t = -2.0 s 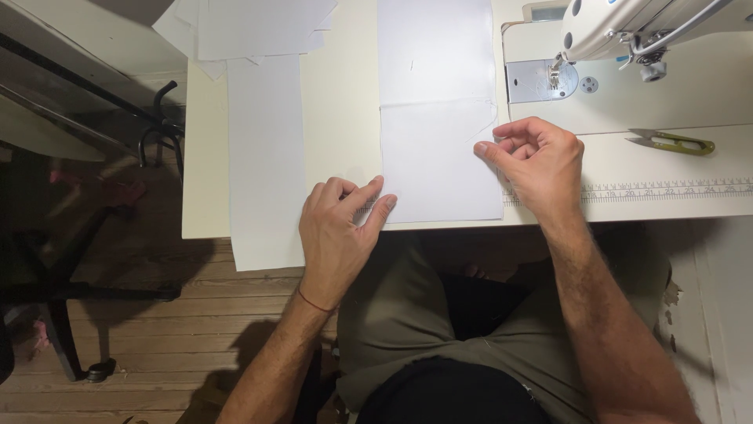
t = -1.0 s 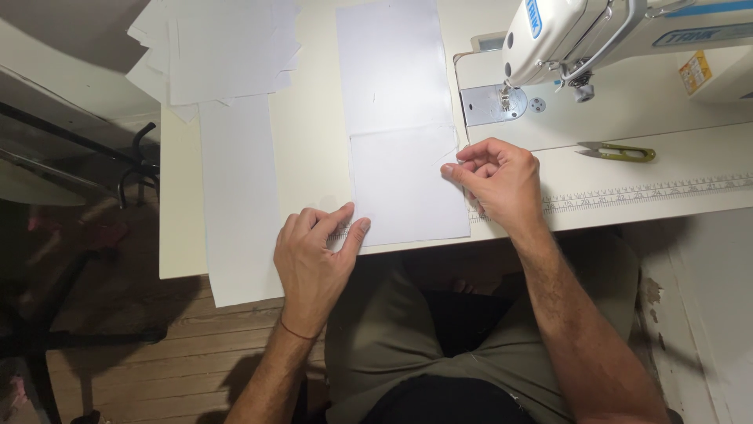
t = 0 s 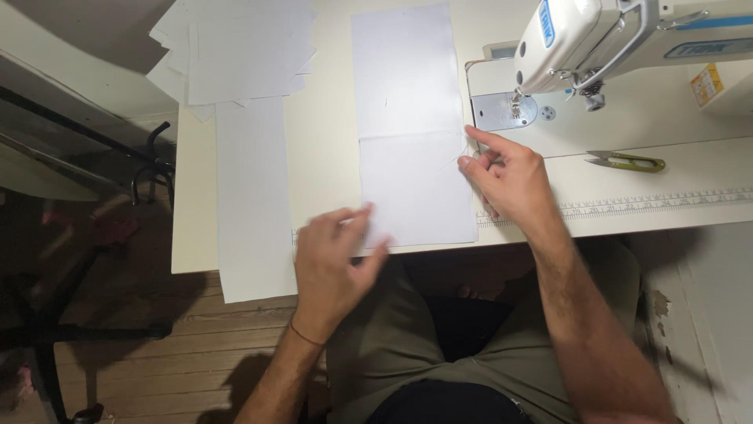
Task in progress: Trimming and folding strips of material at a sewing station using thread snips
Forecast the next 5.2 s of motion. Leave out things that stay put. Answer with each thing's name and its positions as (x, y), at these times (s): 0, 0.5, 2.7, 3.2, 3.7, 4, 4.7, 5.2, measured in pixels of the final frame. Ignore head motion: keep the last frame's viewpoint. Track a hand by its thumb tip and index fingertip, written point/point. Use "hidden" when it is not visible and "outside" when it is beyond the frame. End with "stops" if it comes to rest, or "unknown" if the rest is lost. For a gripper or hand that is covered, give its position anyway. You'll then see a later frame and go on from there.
square white hemmed fabric piece: (418, 190) (410, 237) hidden hidden outside outside (367, 290) (577, 184)
wide white fabric strip with small marks: hidden hidden outside outside hidden hidden outside (398, 176)
left hand: (385, 241)/(373, 213) (385, 287)/(393, 278) unknown
right hand: (466, 164)/(468, 146) (500, 149)/(489, 207) unknown

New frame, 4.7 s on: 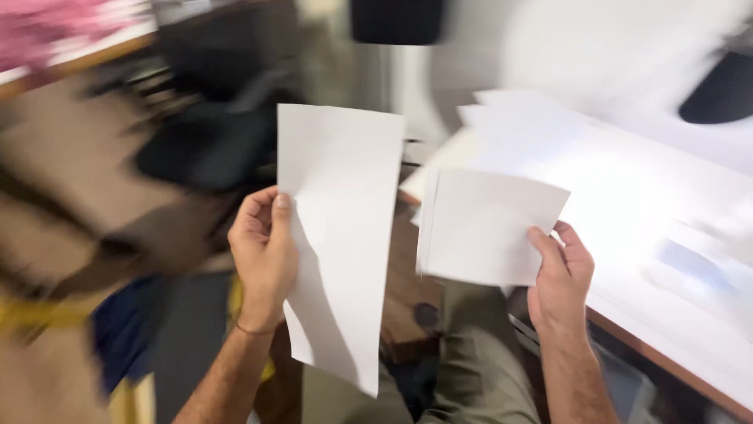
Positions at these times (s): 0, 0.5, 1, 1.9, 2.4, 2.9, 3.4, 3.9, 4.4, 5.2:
square white hemmed fabric piece: (489, 227) (678, 255) (717, 293) outside (685, 231) (551, 204) (544, 202) (549, 206) stops
wide white fabric strip with small marks: (339, 236) (548, 190) (562, 202) (536, 134) (542, 163) (554, 153) stops
left hand: (280, 197)/(284, 193) (523, 147)/(524, 142) (510, 305)/(575, 256) (516, 153)/(518, 150) (528, 193)/(524, 162) (517, 174)/(536, 159) (527, 183)/(534, 166) (530, 186)/(535, 170) (525, 188)/(537, 172) (524, 189)/(537, 172)
right hand: (531, 232)/(537, 219) (707, 278)/(738, 277) (746, 316)/outside outside (723, 234)/(721, 222) (542, 237)/(542, 214) (559, 246)/(565, 232) (585, 259)/(593, 243) stops

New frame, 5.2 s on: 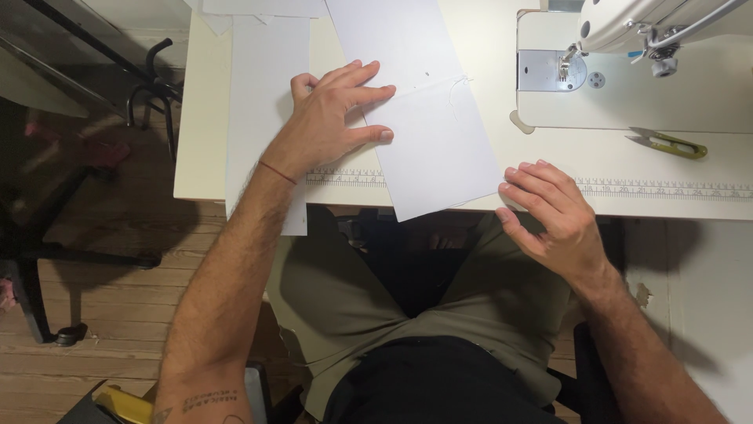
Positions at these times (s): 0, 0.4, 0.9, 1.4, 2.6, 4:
square white hemmed fabric piece: (431, 147) (431, 147) (431, 147) (431, 147) (440, 152) (494, 230)
left hand: (391, 138)/(394, 97) (391, 137)/(394, 97) (393, 138)/(395, 98) (392, 138)/(395, 98) (460, 175)/(446, 126) (501, 169)/(496, 196)
right hand: (498, 207)/(502, 189) (498, 205)/(506, 183) (500, 204)/(506, 189) (500, 205)/(506, 190) (466, 84)/(461, 77) (672, 160)/(672, 149)

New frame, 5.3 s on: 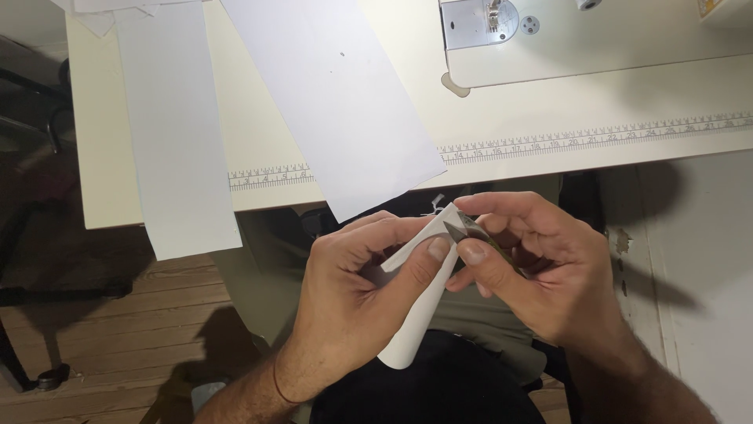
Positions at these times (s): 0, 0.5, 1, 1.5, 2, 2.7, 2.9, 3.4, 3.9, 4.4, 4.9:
square white hemmed fabric piece: (418, 294) (417, 294) (406, 302) (408, 298) (410, 297) (422, 284) (419, 289) (404, 260) (394, 302) (392, 309) (394, 310)
green thread snips: (482, 239) (481, 236) (485, 226) (484, 211) (522, 212) (508, 233) (521, 225) (524, 193) (474, 248) (474, 254) (482, 254)
left hand: (443, 244)/(452, 225) (440, 243)/(453, 232) (438, 236)/(445, 229) (429, 222)/(438, 223) (435, 239)/(444, 241) (420, 209)/(422, 214) (385, 191)/(396, 205) (416, 218)/(419, 215) (434, 253)/(437, 241) (434, 255)/(439, 245) (436, 259)/(441, 244)
right hand: (467, 249)/(459, 211) (463, 248)/(460, 209) (466, 214)/(465, 195) (463, 198)/(458, 181) (466, 241)/(446, 210) (448, 227)/(447, 249) (457, 220)/(450, 242) (529, 190)/(512, 195) (456, 248)/(459, 266) (458, 251)/(457, 261) (460, 251)/(462, 260)

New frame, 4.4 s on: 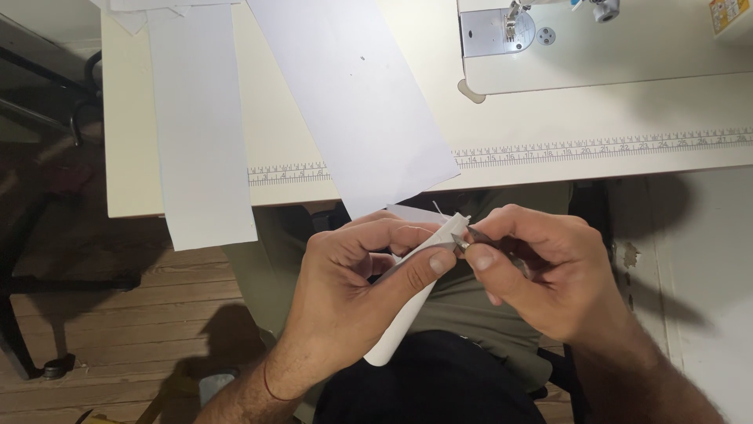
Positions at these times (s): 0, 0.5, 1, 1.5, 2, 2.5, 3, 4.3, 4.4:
square white hemmed fabric piece: (406, 304) (408, 306) (412, 302) (413, 301) (414, 292) (423, 287) (421, 292) (408, 300) (410, 301)
green thread snips: (492, 249) (496, 249) (555, 211) (545, 223) (517, 199) (472, 228) (468, 221) (503, 204) (490, 223)
left hand: (449, 252)/(454, 243) (451, 256)/(456, 243) (450, 253)/(452, 244) (450, 253)/(452, 245) (439, 241)/(441, 230) (442, 238)/(446, 219) (442, 240)/(447, 217) (432, 247)/(430, 258) (437, 251)/(436, 257)
right hand: (471, 250)/(469, 261) (473, 251)/(474, 260) (562, 183)/(550, 182) (484, 205)/(489, 210) (500, 210)/(487, 160) (466, 241)/(468, 202) (459, 229)/(462, 193) (513, 196)/(477, 195) (486, 238)/(464, 213)

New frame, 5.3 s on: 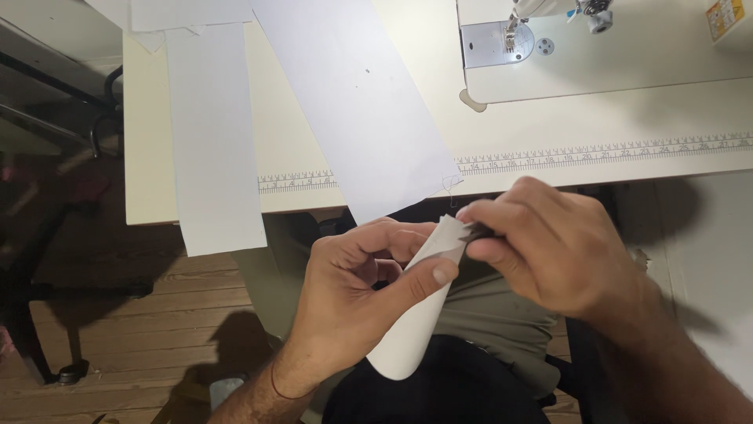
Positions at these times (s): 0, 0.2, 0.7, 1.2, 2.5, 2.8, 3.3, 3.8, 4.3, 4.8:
square white hemmed fabric piece: (418, 306) (418, 296) (421, 310) (413, 275) (412, 281) (421, 265) (362, 184) (328, 249) (412, 345) (367, 354)
green thread snips: (482, 232) (471, 239) (460, 243) (471, 244) (537, 197) (505, 228) (515, 247) (529, 277) (524, 239) hidden
left hand: (450, 267)/(447, 246) (455, 273)/(444, 224) (455, 275)/(444, 223) (455, 280)/(445, 222) (454, 270)/(446, 227) (422, 223)/(427, 248) (388, 272)/(383, 278) (321, 345)/(328, 344) (357, 273)/(356, 252) (355, 282)/(359, 283)
right hand: (469, 249)/(471, 210) (455, 260)/(477, 234) (443, 255)/(461, 224) (450, 265)/(466, 227) (515, 196)/(508, 149) (450, 234)/(457, 236) (452, 256)/(436, 211) (426, 268)/(430, 238) (425, 242)/(432, 230) (581, 200)/(557, 215)

